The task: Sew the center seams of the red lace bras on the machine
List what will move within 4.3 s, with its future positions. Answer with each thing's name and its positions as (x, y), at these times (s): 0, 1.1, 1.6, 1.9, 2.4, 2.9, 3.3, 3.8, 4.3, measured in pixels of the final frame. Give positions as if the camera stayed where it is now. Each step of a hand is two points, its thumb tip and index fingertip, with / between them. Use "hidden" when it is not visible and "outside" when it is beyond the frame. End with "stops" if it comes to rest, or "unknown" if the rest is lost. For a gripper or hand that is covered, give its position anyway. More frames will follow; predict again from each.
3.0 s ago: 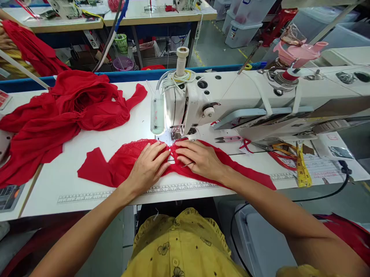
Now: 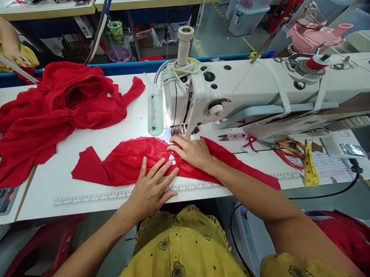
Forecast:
left hand: (175, 189)/(179, 170) (173, 188)/(178, 172) (173, 188)/(178, 172) (173, 188)/(179, 172) (173, 188)/(178, 172) (167, 162)/(161, 165) (166, 161)/(164, 163) (162, 158)/(163, 158) (167, 167)/(174, 157)
right hand: (168, 147)/(171, 141) (168, 147)/(171, 142) (168, 147)/(171, 141) (168, 148)/(171, 142) (168, 148)/(171, 142) (168, 148)/(172, 142) (170, 149)/(172, 144) (183, 152)/(177, 152) (182, 164)/(175, 159)

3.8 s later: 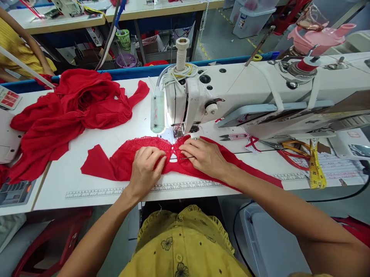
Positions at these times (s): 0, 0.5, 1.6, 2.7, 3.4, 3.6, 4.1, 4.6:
left hand: (164, 156)/(165, 156) (169, 165)/(176, 155) (168, 159)/(171, 146) (171, 165)/(170, 145) stops
right hand: (185, 151)/(179, 150) (184, 162)/(177, 158) (176, 164)/(175, 147) (175, 171)/(174, 144) stops

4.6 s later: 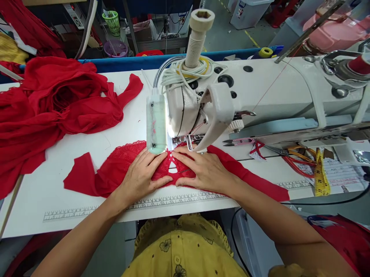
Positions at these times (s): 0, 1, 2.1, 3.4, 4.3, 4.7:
red lace bra: (172, 168) (174, 171) (141, 204) (152, 191) (154, 190) (155, 190)
left hand: (170, 177)/(169, 154) (164, 165)/(159, 161) (135, 183)/(145, 166) (165, 164)/(164, 171) (167, 166)/(162, 174) (166, 165)/(161, 175)
right hand: (175, 184)/(172, 153) (206, 162)/(209, 159) (162, 180)/(164, 183) (176, 160)/(181, 165) (193, 166)/(182, 167) (177, 175)/(182, 179)

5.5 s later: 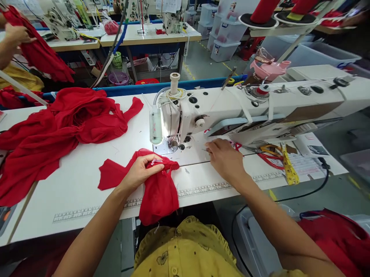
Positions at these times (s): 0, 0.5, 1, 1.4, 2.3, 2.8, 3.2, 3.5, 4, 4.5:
pink-handled thread snips: (215, 148) (198, 160) (177, 174) (175, 173) (177, 172) (176, 172) (175, 172) (185, 166) (180, 164) (174, 171)
right hand: (212, 149)/(207, 147) (226, 149)/(223, 147) (174, 177)/(177, 181) (171, 175)/(175, 179) (173, 175)/(177, 179) (172, 175)/(175, 178) (171, 174)/(174, 177) (179, 168)/(181, 172) (174, 167)/(182, 173) (172, 170)/(168, 169)

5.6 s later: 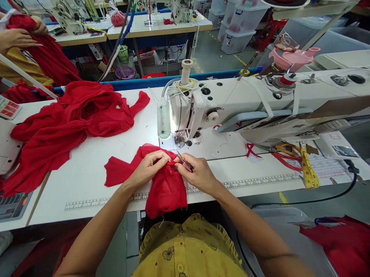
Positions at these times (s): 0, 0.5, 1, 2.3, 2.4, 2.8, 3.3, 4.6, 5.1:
red lace bra: (163, 178) (164, 178) (162, 177) (144, 159) (144, 159) (145, 159) stops
pink-handled thread snips: (186, 163) (185, 165) (177, 173) (183, 174) (181, 177) (182, 174) (182, 173) (184, 171) (192, 166)
left hand: (171, 157)/(167, 166) (171, 155)/(166, 165) (169, 153)/(166, 163) (168, 161)/(168, 162) (169, 161)/(170, 161) (172, 162)/(172, 161) (172, 162)/(172, 161) (173, 163)/(174, 164) (175, 164)/(175, 167)
right hand: (177, 164)/(176, 165) (178, 165)/(176, 159) (180, 170)/(173, 169) (178, 177)/(185, 187) (175, 180)/(188, 189) (176, 176)/(188, 185) (176, 176)/(185, 184) (180, 173)/(188, 183) (179, 168)/(181, 167)

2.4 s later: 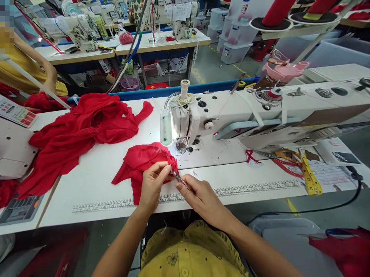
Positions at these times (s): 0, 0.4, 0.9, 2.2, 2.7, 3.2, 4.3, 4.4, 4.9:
pink-handled thread snips: (182, 181) (182, 179) (183, 177) (185, 176) (192, 171) (187, 169) (191, 167) (197, 160) (206, 162)
left hand: (171, 166)/(172, 166) (173, 167)/(173, 166) (173, 167)/(174, 167) (175, 168)/(175, 169) (176, 170)/(177, 172) (174, 172)/(175, 176) (172, 171)/(172, 175) (167, 170)/(168, 174) (159, 162)/(158, 158)
right hand: (177, 184)/(188, 193) (177, 181)/(189, 190) (178, 180)/(186, 189) (181, 178)/(189, 188) (180, 173)/(182, 172) (179, 174)/(185, 180) (184, 170)/(186, 171) (194, 165)/(199, 163) (167, 190)/(167, 189)

